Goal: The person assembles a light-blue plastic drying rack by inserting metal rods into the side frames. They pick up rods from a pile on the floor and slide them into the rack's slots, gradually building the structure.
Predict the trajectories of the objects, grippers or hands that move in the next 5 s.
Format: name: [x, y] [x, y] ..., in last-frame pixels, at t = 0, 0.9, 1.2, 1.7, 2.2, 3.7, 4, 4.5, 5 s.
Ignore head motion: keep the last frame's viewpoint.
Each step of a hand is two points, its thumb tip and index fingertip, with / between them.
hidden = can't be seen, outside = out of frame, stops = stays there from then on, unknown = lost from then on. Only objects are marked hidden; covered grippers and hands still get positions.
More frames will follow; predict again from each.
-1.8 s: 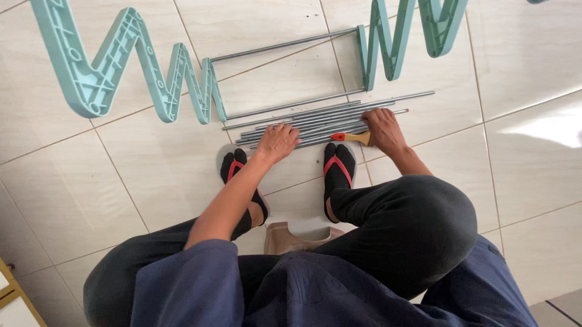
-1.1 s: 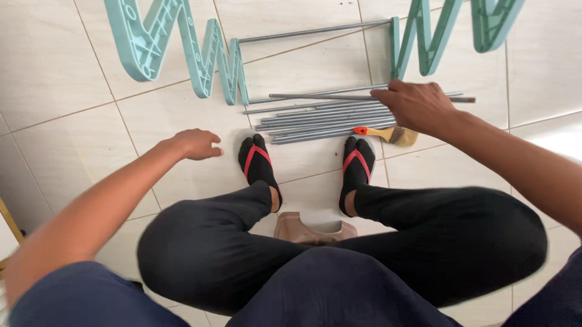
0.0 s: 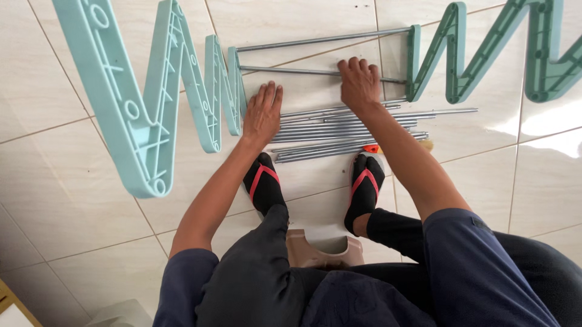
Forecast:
silver metal rod: [323, 73] [328, 81] [333, 74] [334, 77] [330, 85] [334, 83] [334, 83] [327, 89] [322, 93]
light-blue zigzag plastic side frame: [191, 77] [191, 78] [190, 74] [188, 74] [188, 73] [205, 75] stops
left hand: [272, 108]/[279, 86] [251, 113]/[246, 95] [252, 108]/[246, 90] [250, 108]/[241, 104] [250, 108]/[241, 105] [276, 129]/[270, 121] [317, 154]/[318, 144] [369, 94]/[374, 76] [375, 95]/[390, 83]
right hand: [347, 81]/[341, 67] [301, 83]/[296, 78] [303, 82]/[299, 80] [303, 85]/[299, 82] [300, 93]/[296, 90] [303, 100]/[291, 81] [382, 160]/[373, 148] [415, 104]/[438, 83] [406, 93]/[408, 88]

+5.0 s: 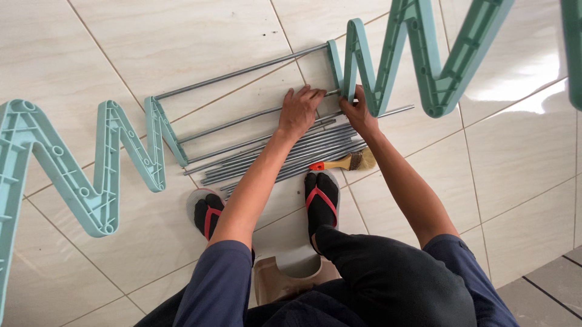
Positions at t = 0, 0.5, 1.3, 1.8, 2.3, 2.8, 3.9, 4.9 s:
light-blue zigzag plastic side frame: [390, 55] [395, 56] [377, 58] [393, 56] [384, 56] [379, 58] [372, 55] [371, 58]
left hand: [312, 105]/[324, 91] [313, 104]/[323, 88] [318, 106]/[322, 89] [317, 106]/[322, 90] [317, 107]/[322, 91] [317, 107]/[320, 92] [318, 109]/[321, 91] [315, 106]/[315, 101]

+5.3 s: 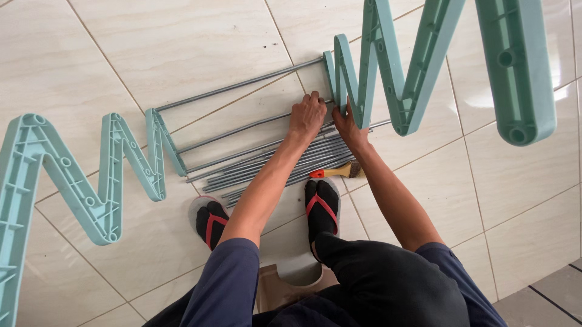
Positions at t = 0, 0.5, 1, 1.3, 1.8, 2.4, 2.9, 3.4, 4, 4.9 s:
light-blue zigzag plastic side frame: [367, 66] [372, 63] [373, 65] [366, 67] [364, 65] [374, 66] [379, 61] [375, 65] stops
left hand: [315, 113]/[315, 105] [316, 113]/[317, 105] [315, 111]/[317, 104] [316, 111]/[317, 105] [316, 112]/[318, 105] [298, 126]/[296, 110] [258, 93]/[255, 76] [251, 88]/[257, 78] stops
right hand: [335, 109]/[341, 99] [340, 107]/[335, 103] [335, 108]/[340, 97] [334, 110]/[340, 101] [339, 111]/[335, 107] [328, 116]/[341, 99] [341, 134]/[345, 133] [352, 72]/[347, 61] [327, 82]/[330, 56] [327, 80]/[332, 55]

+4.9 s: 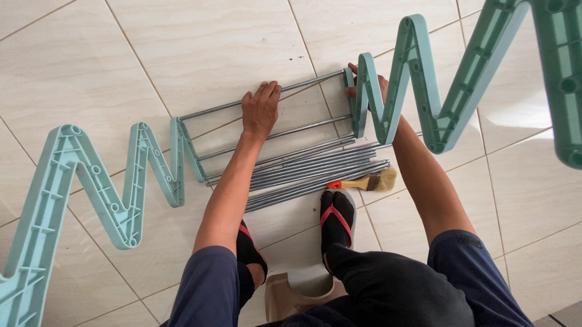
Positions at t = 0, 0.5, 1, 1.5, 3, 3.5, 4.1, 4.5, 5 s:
silver metal rod: hidden hidden hidden hidden hidden [313, 177] [301, 130] [276, 117] [278, 128]
light-blue zigzag plastic side frame: [100, 185] [100, 185] [100, 185] [100, 185] [100, 185] [100, 185] [120, 184] [99, 192] [90, 189]
left hand: [272, 98]/[278, 87] [273, 97]/[279, 87] [273, 96]/[280, 89] [279, 107]/[276, 91] [206, 221]/[208, 211] [213, 210]/[211, 206] [193, 161]/[189, 156] stops
right hand: [346, 94]/[353, 69] [345, 94]/[352, 67] [346, 96]/[353, 70] [353, 87]/[357, 73] [337, 169]/[337, 162] [333, 181]/[320, 170] [310, 135]/[297, 129] [289, 120]/[286, 113] [262, 135]/[265, 125]

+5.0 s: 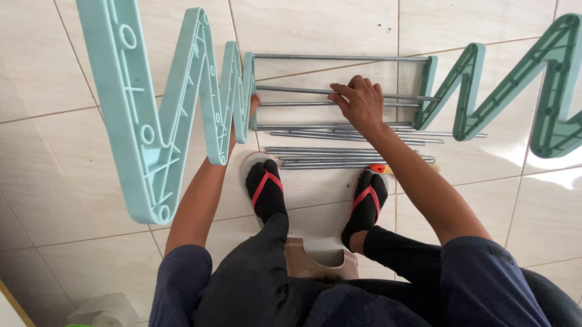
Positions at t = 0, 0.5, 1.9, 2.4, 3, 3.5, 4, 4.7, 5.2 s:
silver metal rod: [348, 94] [345, 92] [348, 88] [349, 85] [347, 85] [349, 78] [347, 80] stops
light-blue zigzag plastic side frame: [209, 87] [209, 88] [205, 100] [191, 101] [188, 100] [176, 100] [204, 96] stops
right hand: [330, 96]/[334, 88] [327, 94]/[332, 87] [326, 87]/[333, 88] [313, 89]/[333, 89] [308, 91]/[331, 93] [307, 84]/[330, 84] [312, 85]/[326, 84] [312, 83]/[317, 81] [309, 78]/[313, 79]

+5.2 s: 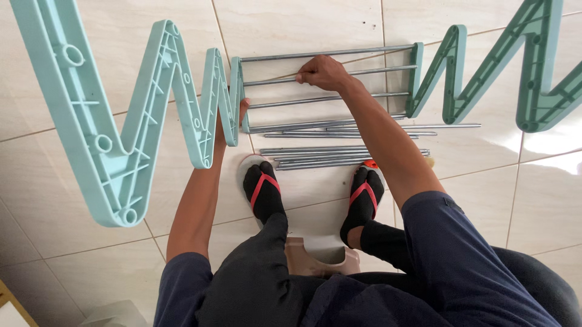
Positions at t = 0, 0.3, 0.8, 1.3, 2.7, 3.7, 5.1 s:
silver metal rod: [329, 75] [329, 77] [338, 80] [328, 77] [316, 82] [315, 83] [314, 78]
light-blue zigzag plastic side frame: [492, 62] [492, 62] [492, 62] [492, 62] [495, 58] [483, 63] [477, 61]
left hand: [249, 99]/[235, 95] [249, 102]/[236, 93] [312, 163]/[310, 152] [358, 96]/[361, 85] [367, 78]/[369, 74] [371, 79]/[376, 74] [370, 80]/[371, 77]
right hand: [296, 77]/[301, 78] [297, 82]/[301, 72] [392, 180]/[389, 171] [438, 88]/[436, 83] [405, 77]/[412, 62] [400, 80]/[409, 74] [400, 77]/[410, 75]

